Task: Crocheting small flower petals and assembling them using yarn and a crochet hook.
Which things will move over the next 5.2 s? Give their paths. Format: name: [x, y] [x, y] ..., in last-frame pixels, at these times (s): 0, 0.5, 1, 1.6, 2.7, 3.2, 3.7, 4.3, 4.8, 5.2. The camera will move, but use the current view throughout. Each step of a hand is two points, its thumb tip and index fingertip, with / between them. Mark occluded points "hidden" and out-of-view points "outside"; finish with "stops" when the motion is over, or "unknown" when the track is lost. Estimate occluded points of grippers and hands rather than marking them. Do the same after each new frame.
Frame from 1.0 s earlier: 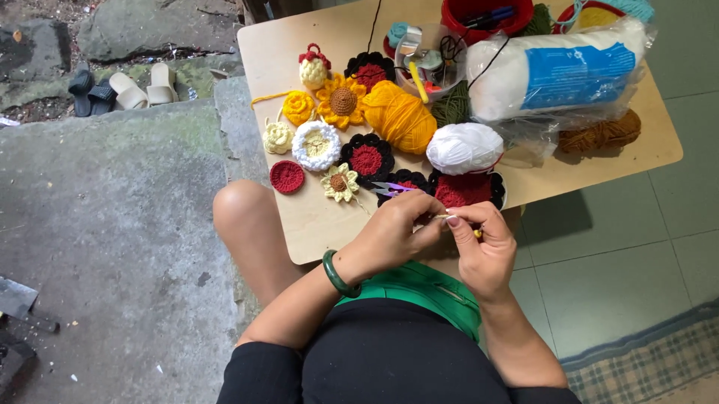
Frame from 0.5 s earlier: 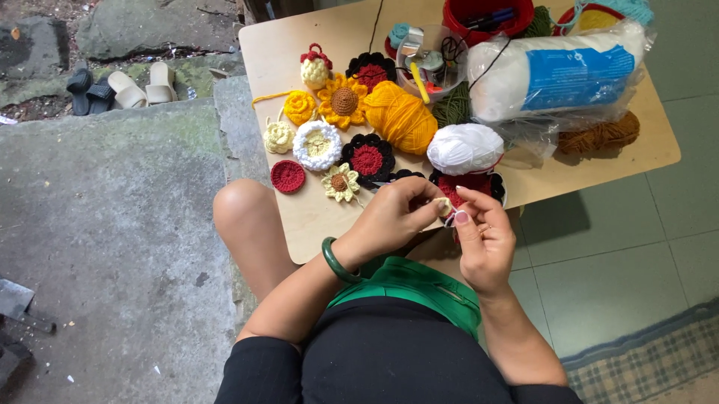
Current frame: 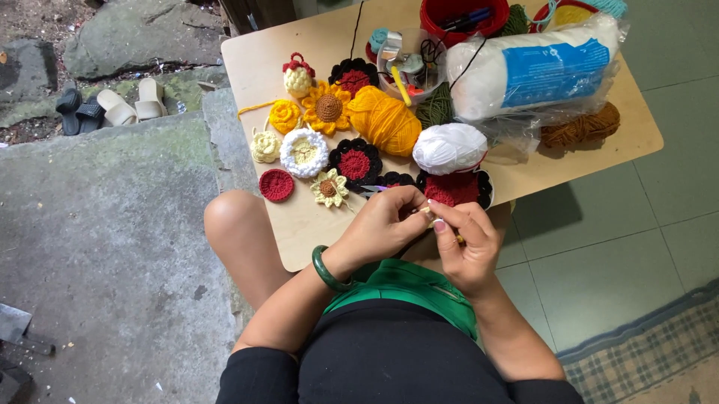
small pale yellow crochet piece: [428, 213] [426, 219] [429, 216] [424, 222] [421, 214] [415, 207] [414, 207] [414, 215] stops
yellow-handled crochet hook: [460, 238] [462, 235] [465, 232] [460, 231] hidden [449, 235] [429, 230] stops
left hand: [429, 213]/[427, 214] [431, 215]/[431, 218] [426, 210]/[429, 206] [420, 222]/[430, 211] [420, 210]/[423, 200] [411, 203]/[415, 189] [407, 205]/[410, 188] [411, 207]/[415, 192] stops
right hand: [437, 220]/[431, 205] [440, 221]/[433, 203] [440, 211]/[435, 212] [434, 216]/[431, 218] [448, 209]/[453, 184] [454, 219]/[444, 215] [431, 235]/[432, 196] [432, 235]/[421, 200] stops

